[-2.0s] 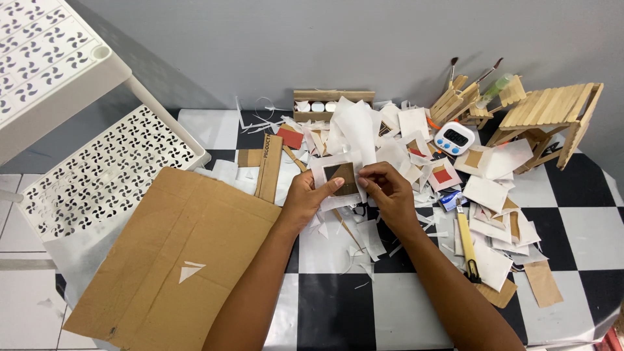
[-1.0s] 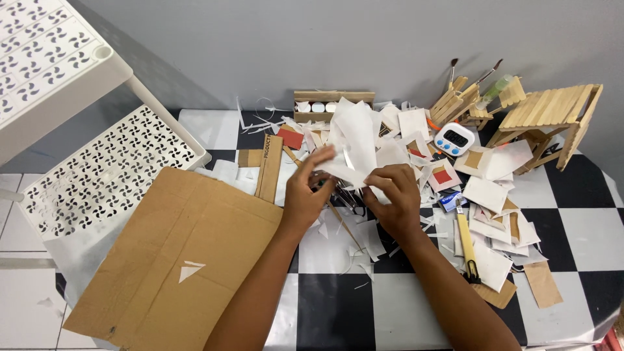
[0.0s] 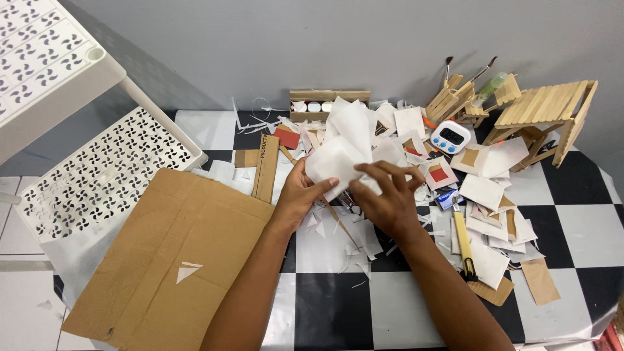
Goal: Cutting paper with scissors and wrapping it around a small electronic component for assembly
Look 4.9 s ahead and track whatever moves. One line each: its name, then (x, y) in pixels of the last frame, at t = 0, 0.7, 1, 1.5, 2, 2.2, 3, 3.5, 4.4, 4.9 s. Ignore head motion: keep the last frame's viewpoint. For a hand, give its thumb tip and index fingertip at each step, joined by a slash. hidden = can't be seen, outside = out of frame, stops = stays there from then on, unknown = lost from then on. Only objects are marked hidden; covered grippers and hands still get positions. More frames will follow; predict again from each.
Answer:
folded white paper packet with brown square: (334, 167) (310, 150) (316, 150) (323, 154) (325, 156) (326, 157) (325, 158) (324, 158) (322, 159) (334, 161)
small green and metal stapler: hidden (335, 184) (345, 177) (349, 177) (350, 177) (348, 178) (349, 177) (348, 179) (348, 178) (395, 171)
left hand: (340, 180)/(328, 159) (315, 160)/(302, 153) (319, 163)/(307, 154) (326, 168)/(314, 159) (329, 170)/(318, 165) (330, 169)/(319, 164) (332, 167)/(321, 161) (343, 185)/(330, 170) (340, 177)/(333, 159) (332, 169)/(327, 166)
right hand: (352, 183)/(352, 182) (339, 194)/(343, 179) (351, 186)/(351, 169) (351, 187)/(347, 172) (351, 187)/(349, 173) (352, 187)/(349, 175) (352, 186)/(349, 175) (351, 188)/(347, 179) (351, 185)/(347, 177) (370, 170)/(373, 171)

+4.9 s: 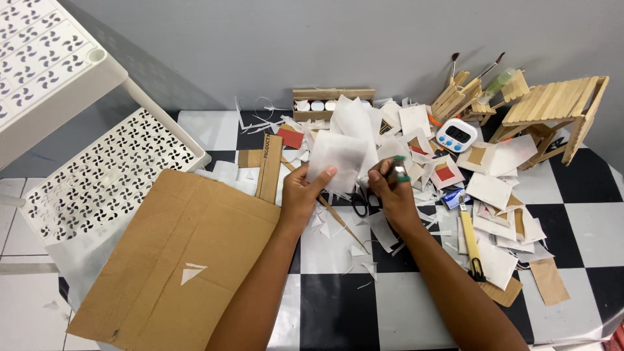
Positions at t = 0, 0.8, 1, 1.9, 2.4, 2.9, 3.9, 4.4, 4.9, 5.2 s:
folded white paper packet with brown square: (336, 162) (347, 171) (347, 172) (351, 174) (348, 171) (343, 165) (326, 155) (331, 160) (340, 163) (341, 164)
small green and metal stapler: (399, 171) (401, 175) (400, 175) (402, 176) (404, 177) (393, 178) (367, 168) (351, 182) stops
left hand: (335, 169)/(330, 167) (330, 169)/(333, 171) (333, 169)/(328, 163) (342, 178)/(332, 165) (340, 175)/(336, 170) (343, 178)/(337, 168) (330, 168)/(321, 163) (336, 174)/(329, 162) (342, 180)/(338, 167) (341, 181)/(338, 167)
right hand: (374, 170)/(377, 171) (366, 174)/(386, 179) (365, 174)/(385, 179) (362, 176)/(382, 181) (366, 175)/(386, 181) (363, 182)/(371, 170) (365, 180)/(367, 167) (350, 193)/(352, 174) (349, 193)/(349, 179) (348, 193)/(349, 180)

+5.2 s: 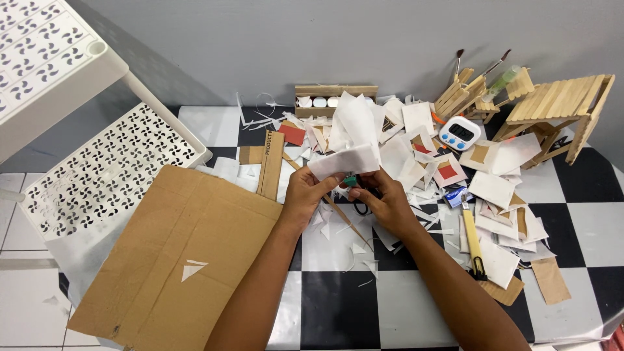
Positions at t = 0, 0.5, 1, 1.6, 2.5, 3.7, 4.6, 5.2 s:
small green and metal stapler: (354, 181) (353, 181) (353, 181) (352, 180) (351, 181) (387, 181) (391, 172) (388, 172)
left hand: (344, 179)/(340, 165) (344, 180)/(340, 165) (345, 178)/(340, 167) (345, 178)/(339, 165) (351, 187)/(341, 174) (333, 165)/(326, 162) (355, 175)/(339, 180) (352, 173)/(340, 176)
right hand: (350, 191)/(351, 178) (351, 192)/(351, 178) (351, 190)/(352, 179) (349, 191)/(351, 182) (352, 191)/(353, 184) (358, 180)/(369, 189) (365, 172)/(369, 166) (364, 172)/(365, 166)

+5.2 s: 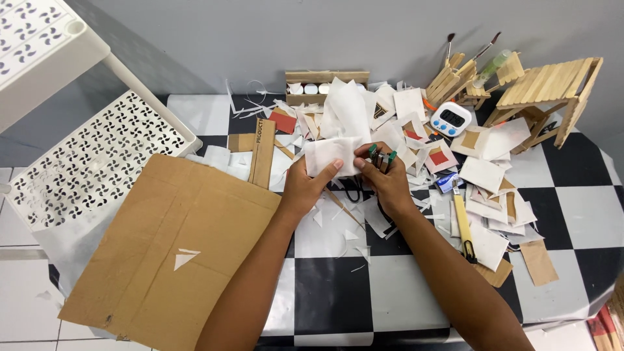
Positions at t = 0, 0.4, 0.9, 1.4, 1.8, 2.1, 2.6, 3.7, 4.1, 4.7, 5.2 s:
folded white paper packet with brown square: (331, 157) (330, 158) (336, 163) (335, 166) (337, 168) (340, 167) (337, 162) (335, 156) (326, 150) stops
small green and metal stapler: (381, 158) (380, 158) (380, 161) (376, 161) (379, 159) (387, 157) (383, 159) (376, 161) (361, 157) (350, 166) (349, 166)
left hand: (344, 158)/(332, 162) (342, 162)/(335, 160) (345, 167)/(338, 170) (348, 169)/(338, 162) (346, 175)/(340, 170) (351, 174)/(345, 169) (347, 171)/(341, 164) (344, 168)/(338, 153) (335, 159)/(328, 147) (334, 158)/(328, 150) (334, 161)/(329, 154)
right hand: (357, 159)/(357, 153) (356, 159)/(357, 154) (357, 161)/(356, 162) (353, 159)/(354, 164) (357, 162)/(357, 167) (361, 155)/(362, 160) (357, 163)/(362, 168) (354, 163)/(356, 169) (364, 170)/(354, 153) (354, 174)/(353, 156) (354, 172)/(354, 156)

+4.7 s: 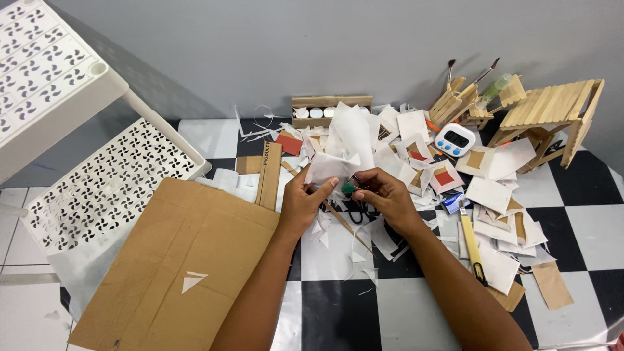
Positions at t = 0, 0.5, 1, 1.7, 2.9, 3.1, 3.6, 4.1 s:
folded white paper packet with brown square: (331, 170) (333, 171) (332, 171) (333, 170) (328, 176) (329, 176) (332, 169) (344, 177)
small green and metal stapler: (353, 186) (352, 186) (351, 186) (351, 186) (350, 187) (350, 186) (384, 166) (382, 175)
left hand: (336, 180)/(331, 172) (336, 183)/(332, 176) (335, 181)/(333, 174) (335, 181)/(332, 170) (341, 194)/(333, 176) (343, 191)/(334, 176) (328, 170)/(333, 174) (326, 172)/(335, 176)
right hand: (356, 195)/(355, 176) (356, 193)/(357, 176) (355, 193)/(355, 177) (354, 191)/(355, 178) (352, 194)/(351, 182) (352, 193)/(352, 182) (367, 180)/(367, 165) (365, 178)/(367, 182)

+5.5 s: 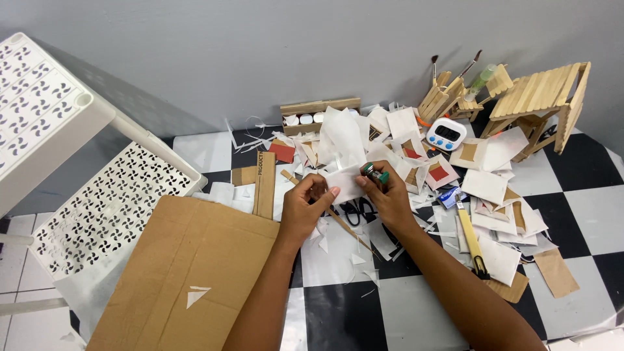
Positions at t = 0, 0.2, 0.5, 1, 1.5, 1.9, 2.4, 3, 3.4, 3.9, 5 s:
folded white paper packet with brown square: (343, 184) (337, 175) (335, 172) (335, 177) (340, 183) (339, 184) (332, 176) (315, 167) (309, 165) (320, 169) (326, 173)
small green and metal stapler: (375, 175) (378, 173) (377, 174) (368, 184) (373, 179) (373, 179) (368, 174) (344, 186) (338, 191) stops
left hand: (336, 190)/(329, 190) (330, 183)/(324, 184) (329, 182)/(323, 179) (336, 191)/(330, 183) (339, 198)/(329, 192) (334, 198)/(328, 192) (330, 191)/(317, 170) (323, 181)/(304, 163) (319, 179)/(300, 161) (331, 183)/(317, 168) (335, 188)/(326, 171)
right hand: (359, 175)/(360, 169) (359, 176)/(362, 165) (357, 178)/(361, 168) (346, 198)/(351, 185) (351, 193)/(355, 179) (351, 194)/(354, 179) (360, 186)/(354, 167) (344, 203)/(341, 183) (346, 207)/(338, 185) (344, 203)/(343, 185) (344, 204)/(346, 189)

